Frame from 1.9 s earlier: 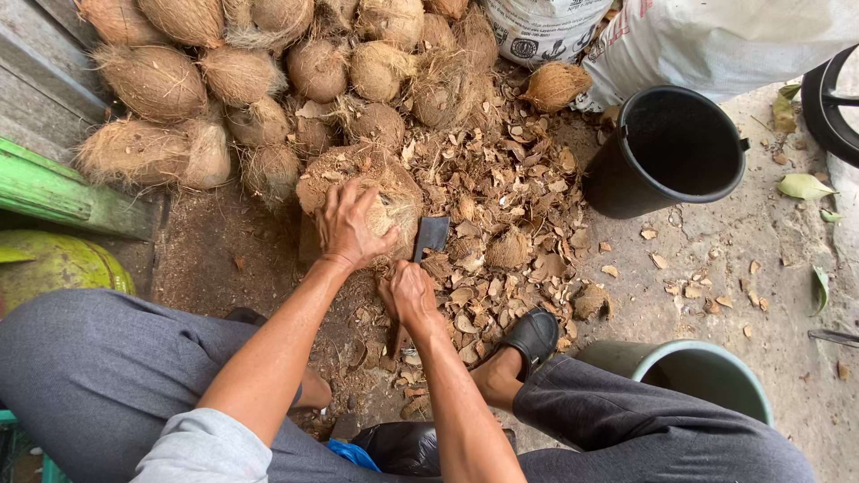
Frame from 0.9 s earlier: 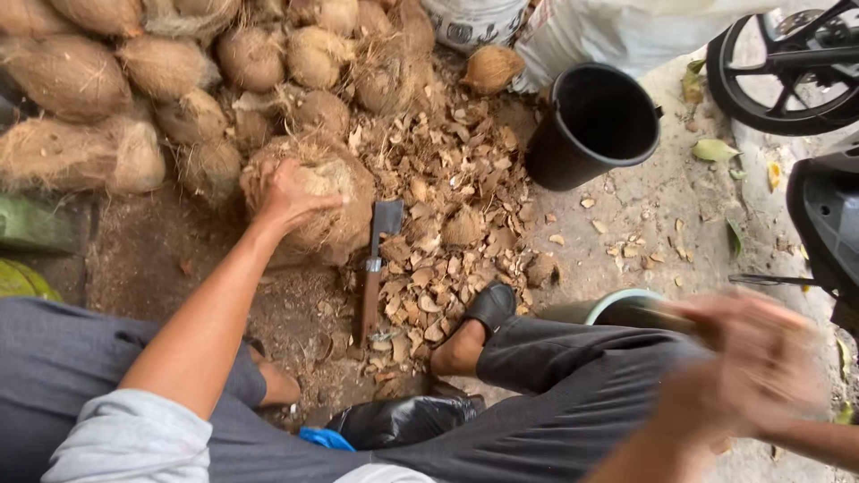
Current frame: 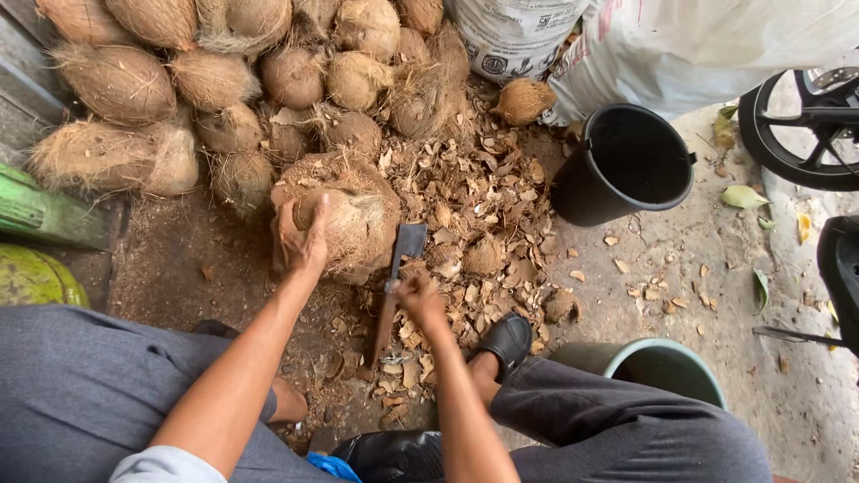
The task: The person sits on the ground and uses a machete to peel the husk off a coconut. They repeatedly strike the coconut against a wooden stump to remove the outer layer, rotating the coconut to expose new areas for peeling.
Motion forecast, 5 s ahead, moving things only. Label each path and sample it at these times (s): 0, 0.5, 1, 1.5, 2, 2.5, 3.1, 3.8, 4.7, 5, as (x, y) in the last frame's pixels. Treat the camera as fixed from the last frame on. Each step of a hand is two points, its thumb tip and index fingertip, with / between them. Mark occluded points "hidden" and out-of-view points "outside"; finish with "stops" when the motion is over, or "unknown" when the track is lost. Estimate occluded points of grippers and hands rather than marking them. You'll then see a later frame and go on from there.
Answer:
brown hairy coconut: (329, 228) (327, 226) (331, 225) (349, 226) (356, 220) (353, 218) (323, 228) (303, 226) (322, 230) (335, 227)
machete with wooden handle: (395, 283) (393, 279) (401, 277) (437, 252) (429, 261) (400, 271) (383, 276) (384, 264) (409, 252) (398, 264)
left hand: (327, 205)/(299, 201) (328, 205)/(302, 196) (328, 196)/(307, 190) (338, 189)/(322, 190) (366, 190)/(342, 182) (359, 184)/(343, 186) (316, 187)/(310, 196) (296, 191)/(288, 195) (328, 201)/(315, 194) (334, 200)/(326, 199)
right hand: (393, 279)/(402, 284) (372, 321)/(395, 295) (390, 305)/(407, 290) (405, 275)/(405, 281) (402, 272)/(400, 288) (384, 276)/(387, 294) (365, 302)/(372, 314) (370, 296)/(373, 299) (391, 281)/(394, 294) (378, 286)/(383, 304)

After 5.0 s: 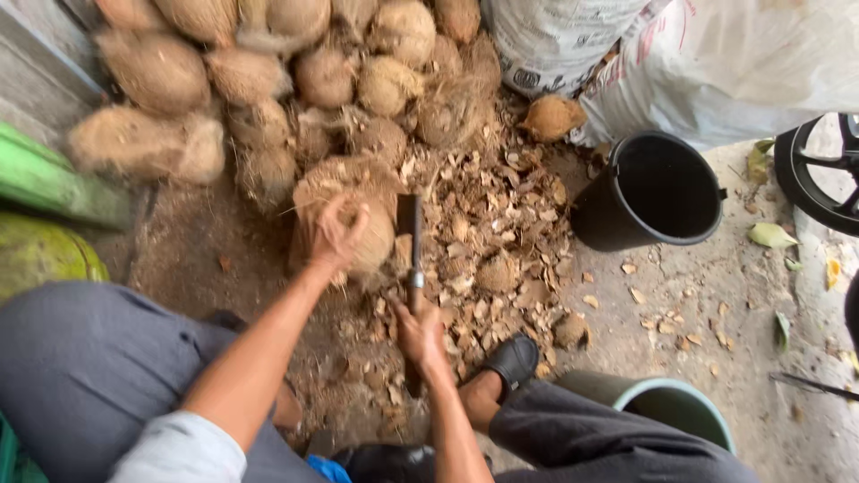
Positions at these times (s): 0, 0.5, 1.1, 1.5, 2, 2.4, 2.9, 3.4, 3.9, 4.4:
brown hairy coconut: (357, 233) (353, 240) (355, 231) (354, 223) (333, 225) (339, 220) (340, 235) (341, 231) (336, 229) (331, 230)
machete with wooden handle: (416, 275) (434, 284) (528, 283) (420, 282) (471, 271) (487, 250) (486, 252) (389, 269) (405, 266) (379, 270)
left hand: (359, 207)/(350, 205) (365, 213)/(353, 208) (363, 208)/(340, 196) (375, 234)/(342, 188) (331, 197)/(294, 201) (337, 200)/(305, 196) (348, 211)/(313, 204) (332, 215)/(306, 209) (324, 200)/(312, 215) (334, 205)/(314, 209)
right hand: (395, 295)/(399, 314) (403, 286)/(409, 304) (426, 280)/(424, 300) (374, 303)/(379, 316) (402, 273)/(403, 294) (419, 266)/(414, 280) (407, 271)/(406, 284) (376, 311)/(376, 318) (392, 281)/(391, 297) (383, 294)/(384, 305)

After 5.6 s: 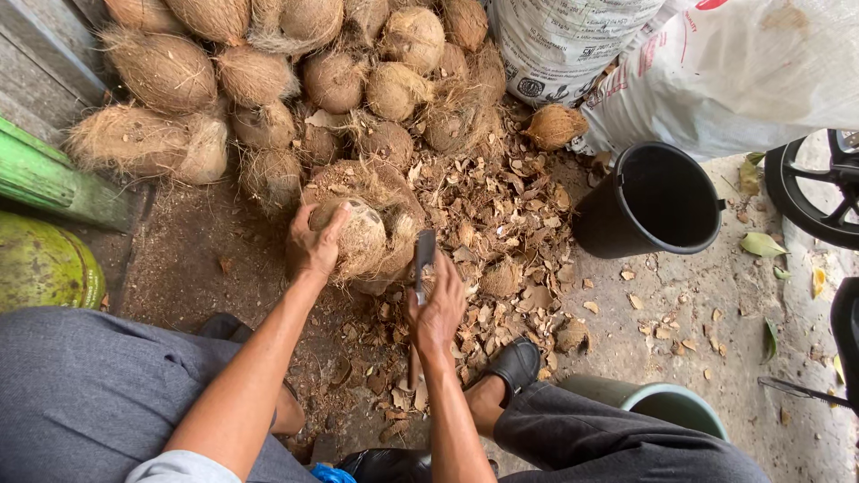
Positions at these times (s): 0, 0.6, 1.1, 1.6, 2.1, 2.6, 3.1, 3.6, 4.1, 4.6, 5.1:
brown hairy coconut: (348, 237) (348, 233) (344, 214) (339, 229) (342, 236) (360, 229) (367, 223) (370, 228) (366, 228) (358, 230) (340, 230)
tuft of coconut husk fibre: hidden (392, 239) (358, 277) (411, 264) (379, 303) (354, 293) (363, 287) (385, 305) (380, 307) (628, 420) outside
left hand: (335, 212)/(320, 207) (364, 219)/(319, 193) (376, 207)/(330, 179) (356, 244)/(337, 186) (352, 254)/(323, 190) (372, 210)/(334, 190) (396, 212)/(346, 184) (395, 224)/(365, 199) (400, 231)/(366, 197) (380, 233)/(355, 195) (362, 212)/(333, 194)
right hand: (411, 288)/(433, 258) (385, 263)/(387, 262) (354, 301)/(356, 305) (421, 251)/(425, 267) (381, 255)/(390, 255) (358, 279)/(373, 272) (367, 289)/(370, 304) (391, 314)/(393, 345) (389, 320)/(388, 349) (577, 395)/(567, 398) (724, 436)/(715, 437)

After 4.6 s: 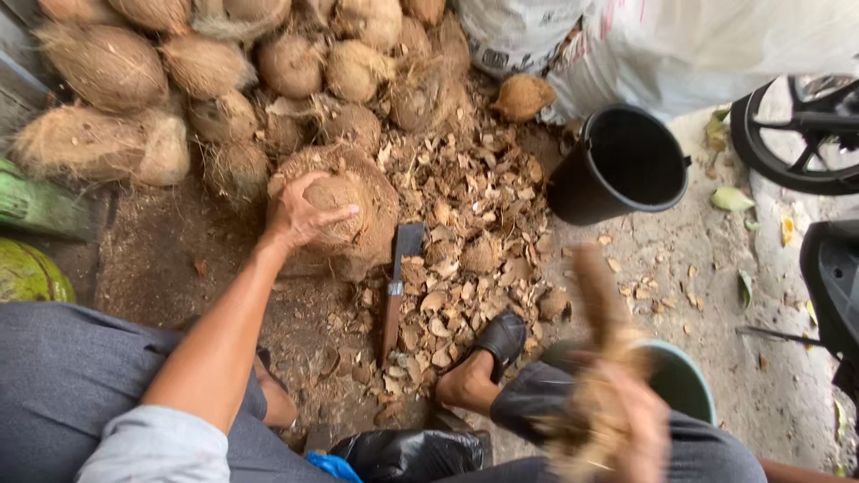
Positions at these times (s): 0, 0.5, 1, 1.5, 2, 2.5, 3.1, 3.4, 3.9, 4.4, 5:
brown hairy coconut: (329, 211) (310, 211) (321, 212) (318, 211) (322, 216) (327, 224) (329, 224) (335, 223) (338, 223) (338, 225) (339, 217)
machete with wooden handle: (396, 284) (396, 284) (396, 284) (396, 284) (394, 274) (410, 253) (403, 252) (387, 261) (390, 259) (408, 251) (385, 255)
tuft of coconut husk fibre: (600, 369) (755, 426) (684, 391) (627, 362) stops
left hand: (351, 211)/(324, 177) (330, 190)/(301, 177) (321, 182)/(304, 189) (313, 184)/(283, 180) (309, 192)/(303, 201) (322, 192)/(285, 184) (309, 186)/(283, 199) (312, 194)/(289, 207) (320, 192)/(305, 204) (321, 188)/(306, 202) (326, 183)/(311, 197)
right hand: (552, 351)/(543, 356) (693, 379)/(685, 382) (724, 376)/(718, 379) (773, 275)/(763, 276) (374, 317)/(412, 289) (404, 269)/(407, 275) (391, 284)/(395, 292) (379, 280)/(383, 301) (380, 277)/(390, 303) (387, 276)/(393, 302) (382, 273)/(382, 291)

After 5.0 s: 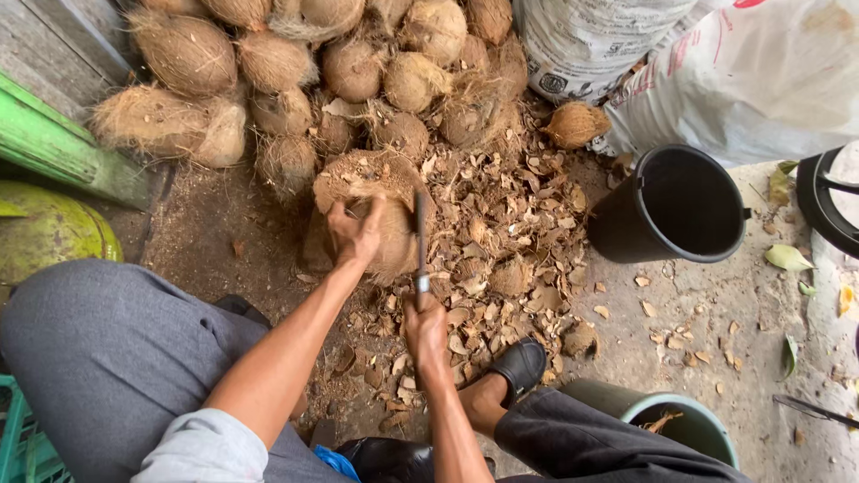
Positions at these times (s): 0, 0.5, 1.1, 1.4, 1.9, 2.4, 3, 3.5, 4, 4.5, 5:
brown hairy coconut: (377, 232) (373, 228) (377, 238) (368, 234) (354, 238) (366, 231) (368, 239) (369, 241) (362, 243) (363, 237) (366, 229)
machete with wooden handle: (423, 279) (418, 278) (451, 283) (419, 283) (420, 292) (422, 283) (468, 273) (469, 285) (427, 286) (450, 278) (466, 272)
left hand: (370, 198)/(353, 209) (377, 209)/(357, 208) (378, 207)/(353, 197) (370, 205)/(358, 209) (350, 201)/(343, 213) (362, 192)/(345, 203) (364, 202)/(339, 204) (367, 200)/(353, 208) (371, 205)/(353, 210) (358, 192)/(335, 202) (350, 187)/(327, 199)
right hand: (414, 294)/(413, 312) (399, 302)/(411, 321) (419, 291)/(417, 300) (402, 305)/(409, 326) (395, 315)/(403, 333) (407, 301)/(407, 315) (425, 294)/(423, 316) (430, 291)/(428, 313) (411, 291)/(415, 313) (431, 291)/(433, 307) (423, 287)/(420, 308)

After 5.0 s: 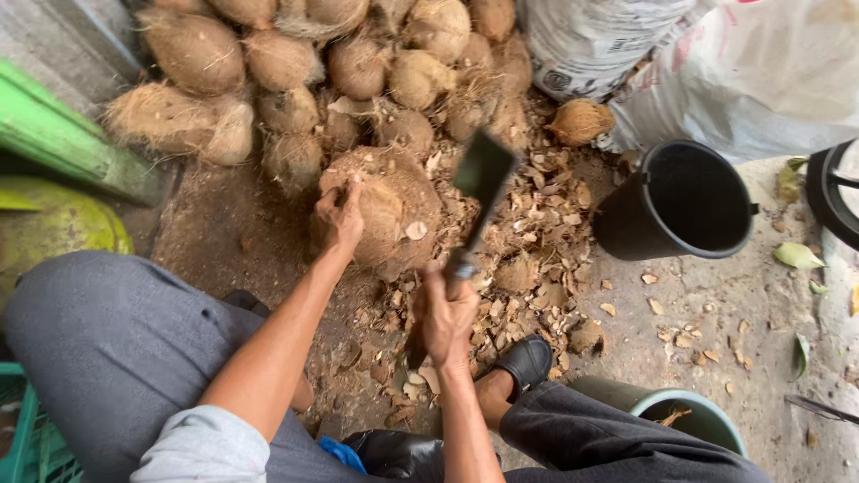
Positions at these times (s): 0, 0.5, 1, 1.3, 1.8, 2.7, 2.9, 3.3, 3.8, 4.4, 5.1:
brown hairy coconut: (365, 221) (365, 225) (369, 233) (371, 234) (352, 238) (366, 226) (365, 227) (371, 228) (379, 228) (356, 233) (354, 229)
machete with wooden handle: (463, 260) (461, 270) (411, 278) (426, 282) (404, 284) (459, 262) (414, 272) (416, 272) (420, 272) (417, 277) (409, 274)
left hand: (348, 180)/(327, 192) (358, 181)/(341, 194) (358, 190)/(341, 194) (361, 190)/(342, 195) (348, 197)/(329, 213) (346, 184)/(329, 205) (350, 184)/(337, 201) (365, 185)/(345, 189) (375, 220)/(369, 198) (344, 197)/(343, 220) (350, 195)/(348, 198)
right hand: (421, 276)/(418, 297) (422, 276)/(419, 301) (401, 285)/(405, 307) (406, 288)/(398, 302) (390, 302)/(396, 317) (416, 275)/(412, 296) (396, 284)/(397, 303) (398, 282)/(399, 297) (408, 281)/(406, 298) (397, 302)/(404, 313) (395, 287)/(398, 301)

